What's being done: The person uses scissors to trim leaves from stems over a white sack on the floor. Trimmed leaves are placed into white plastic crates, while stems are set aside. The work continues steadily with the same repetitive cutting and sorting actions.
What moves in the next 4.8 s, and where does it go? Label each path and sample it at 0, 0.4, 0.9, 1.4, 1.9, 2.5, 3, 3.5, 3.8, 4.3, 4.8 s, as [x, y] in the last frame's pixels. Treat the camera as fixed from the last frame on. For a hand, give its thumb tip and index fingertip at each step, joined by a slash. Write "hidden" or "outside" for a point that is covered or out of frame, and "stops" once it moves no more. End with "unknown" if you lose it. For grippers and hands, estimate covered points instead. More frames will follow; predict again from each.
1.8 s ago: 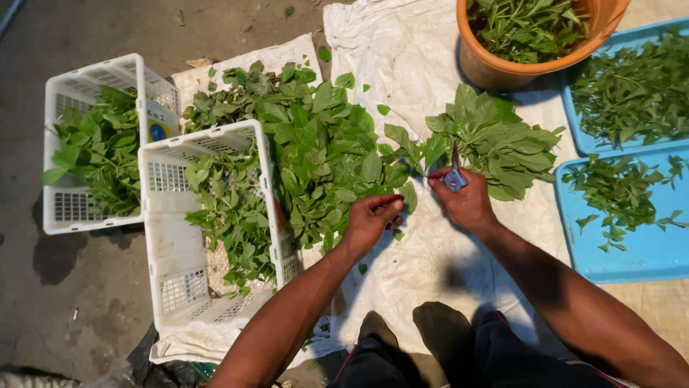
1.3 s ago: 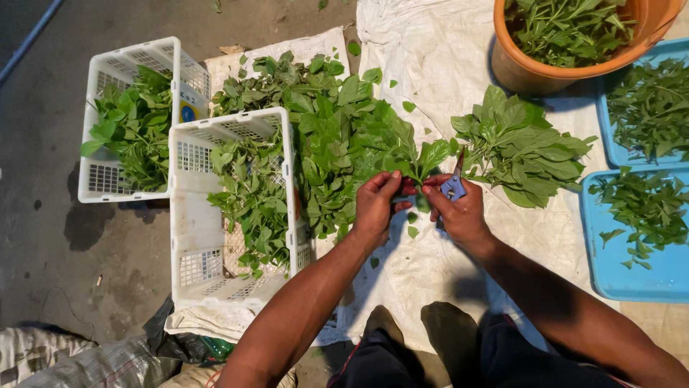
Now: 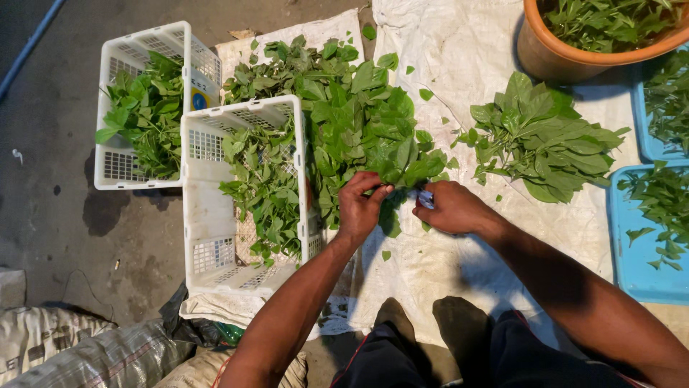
blue-handled scissors: [424, 197] [421, 199] [420, 179] [423, 179] [418, 186] [421, 184] [426, 183] [411, 195] [414, 196] [422, 189] [484, 149]
leafy green sprig: [409, 167] [401, 165] [392, 163] [391, 168] [388, 173] [387, 174] [390, 174] [390, 182] [390, 183] [396, 194] hidden
left hand: [390, 188]/[388, 181] [381, 185]/[380, 182] [382, 193]/[380, 188] [380, 196]/[377, 189] [378, 195]/[375, 188] [375, 198]/[372, 191] [374, 197]/[373, 189] [380, 200]/[382, 194] [381, 202]/[381, 196] [381, 202]/[383, 195] [422, 211]/[426, 207]
right hand: [417, 213]/[425, 207] [411, 217]/[415, 203] [419, 194]/[422, 183] [426, 193]/[421, 174] [416, 201]/[414, 181] [432, 194]/[429, 179] [424, 196]/[425, 185] [411, 211]/[407, 193] [415, 212]/[413, 196] [410, 207]/[408, 196] [458, 158]/[463, 159]

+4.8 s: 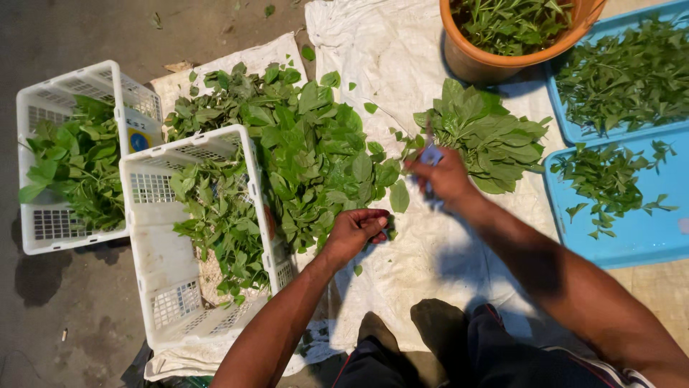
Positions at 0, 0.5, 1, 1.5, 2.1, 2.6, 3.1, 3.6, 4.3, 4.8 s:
blue-handled scissors: [431, 154] [425, 130] [437, 136] [427, 168] [418, 177] [418, 202] [396, 208] [398, 195] [424, 209] [495, 212]
small green sprig: hidden hidden [419, 157] [399, 186] [387, 184] [372, 180] [370, 187] [364, 188] [396, 206] [464, 197]
left hand: [384, 221]/[388, 217] [373, 228]/[376, 222] [372, 218]/[371, 207] [404, 204]/[404, 190] [389, 201]/[389, 193] [356, 196]/[358, 188] [356, 203]/[358, 196] [354, 203]/[356, 199] [393, 212]/[394, 207] [449, 216]/[452, 205]
right hand: [409, 165]/[414, 165] [424, 145]/[424, 138] [421, 155]/[420, 153] [413, 184]/[405, 181] [400, 190]/[394, 186] [413, 224]/[403, 212] [398, 227]/[395, 214] [399, 203]/[395, 192] [405, 214]/[405, 218] [477, 215]/[474, 216]

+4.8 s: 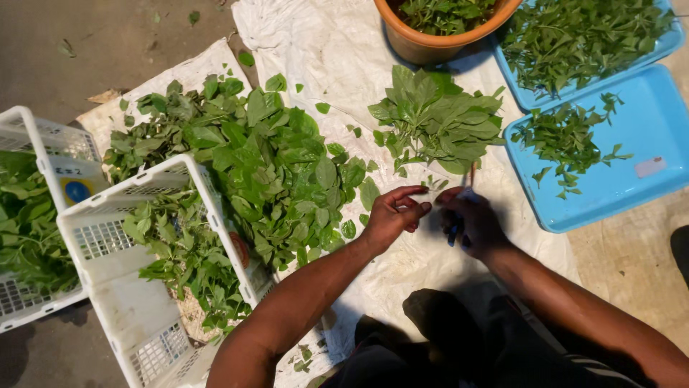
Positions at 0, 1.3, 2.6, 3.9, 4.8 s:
blue-handled scissors: [466, 195] [402, 210] [399, 204] [442, 188] [408, 186]
small green sprig: hidden [357, 171] [368, 205] hidden hidden
small green sprig: hidden hidden hidden [376, 161] [379, 191]
left hand: [422, 208]/[424, 196] [346, 185]/[335, 180] [360, 220]/[353, 212] [361, 155]/[362, 158] [369, 197]/[371, 190]
right hand: [449, 201]/[446, 202] [392, 230]/[395, 218] [381, 224]/[378, 210] [421, 194]/[417, 185] [386, 197]/[389, 192]

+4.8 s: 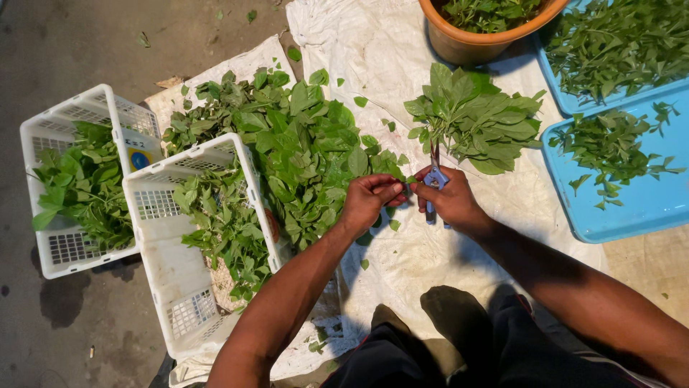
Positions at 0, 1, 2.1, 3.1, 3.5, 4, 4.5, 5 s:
blue-handled scissors: [435, 178] [422, 199] [524, 197] [528, 187] [456, 182] [429, 162] [406, 161] [410, 180]
small green sprig: [407, 181] [392, 192] [492, 205] hidden hidden hidden hidden hidden
broad-leaved green sprig: hidden hidden hidden [449, 107] [405, 132] [368, 151] [375, 158] [363, 164]
left hand: [397, 187]/[399, 180] [384, 194]/[387, 187] [483, 208]/[484, 206] [439, 145]/[442, 144] [398, 159]/[395, 156] [356, 177]/[355, 171] [375, 191]/[375, 182] [344, 182]/[342, 176]
right hand: [413, 186]/[416, 182] [434, 208]/[416, 199] [501, 204]/[499, 204] [508, 191]/[505, 190] [438, 192]/[436, 182] [404, 179]/[398, 165] [384, 173]/[386, 169] [394, 194]/[390, 180]

